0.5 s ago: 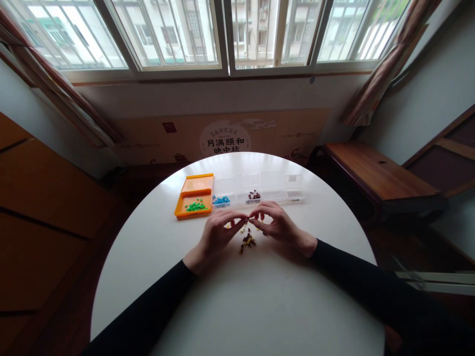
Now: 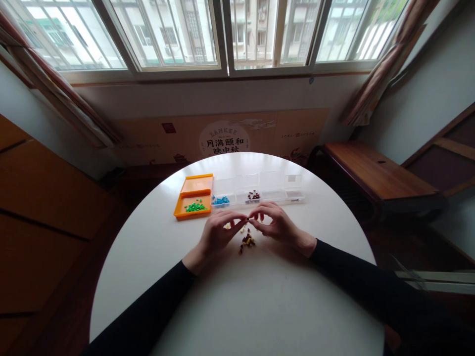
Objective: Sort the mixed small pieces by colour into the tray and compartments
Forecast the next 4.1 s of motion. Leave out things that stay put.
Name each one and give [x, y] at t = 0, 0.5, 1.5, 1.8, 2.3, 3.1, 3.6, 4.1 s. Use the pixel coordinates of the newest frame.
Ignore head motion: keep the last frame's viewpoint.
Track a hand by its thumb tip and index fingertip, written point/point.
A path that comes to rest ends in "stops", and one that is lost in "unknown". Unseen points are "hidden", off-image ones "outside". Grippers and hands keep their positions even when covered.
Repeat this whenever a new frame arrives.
small dark brown piece: [247, 219] [253, 205] hidden hidden hidden hidden hidden hidden
small dark brown piece: hidden hidden [243, 221] [245, 218] [245, 216] [245, 215] [247, 213] [256, 197]
right hand: [251, 222]/[250, 221] [256, 208]/[256, 209] [255, 207]/[253, 209] [249, 221]/[249, 221] [249, 218]/[250, 219] [250, 217]/[249, 219] [250, 215]/[250, 216] [258, 199]/[257, 201]

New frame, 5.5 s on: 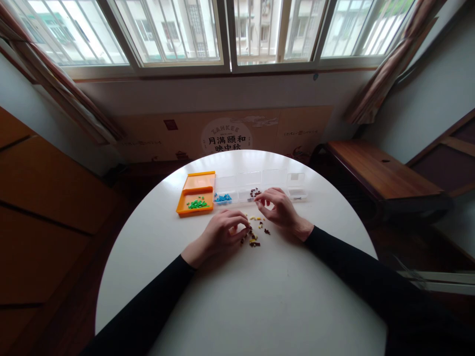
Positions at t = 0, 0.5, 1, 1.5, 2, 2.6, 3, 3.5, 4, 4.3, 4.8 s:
small dark brown piece: [249, 227] [247, 215] [247, 216] [248, 216] [251, 205] [250, 205] [260, 190] hidden hidden hidden hidden
small dark brown piece: hidden hidden hidden hidden hidden hidden hidden [242, 240] [245, 230] stops
left hand: [247, 228]/[249, 231] [245, 218]/[246, 219] [246, 217]/[245, 217] [246, 218]/[245, 217] [244, 218]/[242, 217] [245, 221]/[244, 219] [244, 219]/[244, 220] [241, 245]/[244, 240] [245, 232]/[242, 233] [243, 228]/[244, 229] [244, 228]/[241, 229]
right hand: [259, 202]/[256, 204] [253, 217]/[250, 217] [250, 219]/[249, 218] [250, 219]/[250, 218] [256, 207]/[254, 206] [255, 207]/[254, 206] [261, 193]/[261, 191] [262, 197]/[259, 197] stops

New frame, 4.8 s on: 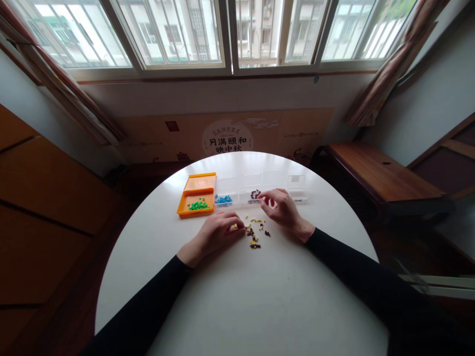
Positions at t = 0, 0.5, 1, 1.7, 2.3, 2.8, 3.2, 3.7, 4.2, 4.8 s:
small dark brown piece: [245, 228] [244, 223] [247, 217] [248, 217] [252, 209] [253, 209] [254, 208] [253, 207] [254, 206] [260, 196]
left hand: [245, 230]/[242, 231] [244, 224]/[239, 226] [247, 219]/[244, 221] [247, 219]/[246, 218] [242, 220]/[242, 220] [245, 230]/[244, 226] [242, 232]/[245, 228] [243, 230]/[244, 230] [243, 227]/[244, 229] [242, 220]/[243, 223]
right hand: [262, 201]/[259, 201] [259, 205]/[256, 205] [247, 223]/[248, 222] [249, 220]/[250, 219] [255, 210]/[255, 211] [257, 209]/[256, 209] [256, 208]/[256, 209] [257, 208]/[256, 209] [257, 206]/[257, 207] [260, 197]/[260, 197]

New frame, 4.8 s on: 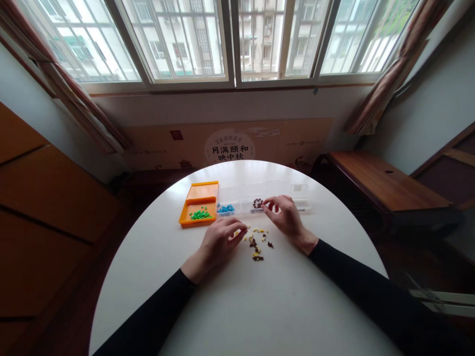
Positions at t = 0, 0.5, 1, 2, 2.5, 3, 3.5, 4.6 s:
small dark brown piece: [247, 228] [247, 224] [248, 225] [249, 227] [248, 224] [253, 219] stops
right hand: [263, 206]/[263, 206] [249, 231]/[251, 227] [251, 227]/[251, 228] [250, 229]/[251, 228] [253, 225]/[252, 225] [255, 222]/[255, 222] stops

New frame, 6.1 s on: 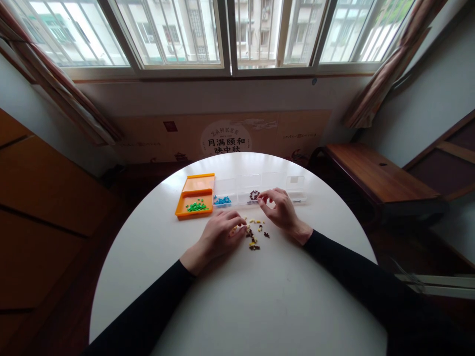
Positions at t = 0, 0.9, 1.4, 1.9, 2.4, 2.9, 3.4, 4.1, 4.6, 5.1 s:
small dark brown piece: hidden [249, 230] [245, 216] [245, 217] [246, 216] [246, 217] [246, 217] [247, 217] [247, 217] [248, 212]
left hand: [244, 226]/[245, 228] [247, 231]/[248, 233] [243, 216]/[244, 218] stops
right hand: [260, 199]/[259, 202] [257, 209]/[253, 210] [247, 221]/[250, 219] [246, 221]/[248, 220] [248, 218]/[250, 219] [249, 218]/[249, 219] [249, 218]/[249, 218] [249, 218]/[249, 218] [249, 218]/[249, 218] [250, 214]/[250, 215]

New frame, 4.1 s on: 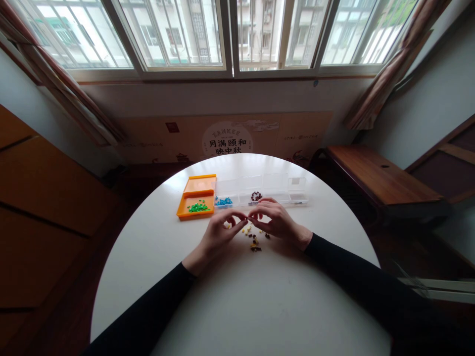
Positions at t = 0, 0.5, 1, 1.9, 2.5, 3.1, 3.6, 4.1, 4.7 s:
small dark brown piece: [248, 219] [248, 218] [249, 213] [258, 200] hidden hidden hidden hidden hidden
small dark brown piece: hidden hidden hidden hidden [251, 230] [247, 221] stops
left hand: [247, 221]/[246, 219] [247, 221]/[246, 220] [246, 220]/[245, 218] [249, 236]/[252, 236] [249, 234]/[250, 232] [247, 221]/[245, 224] [246, 221]/[248, 222] stops
right hand: [250, 219]/[250, 220] [250, 219]/[250, 220] [252, 215]/[251, 216] [260, 203]/[259, 205] [256, 212]/[254, 215] [253, 220]/[254, 222] stops

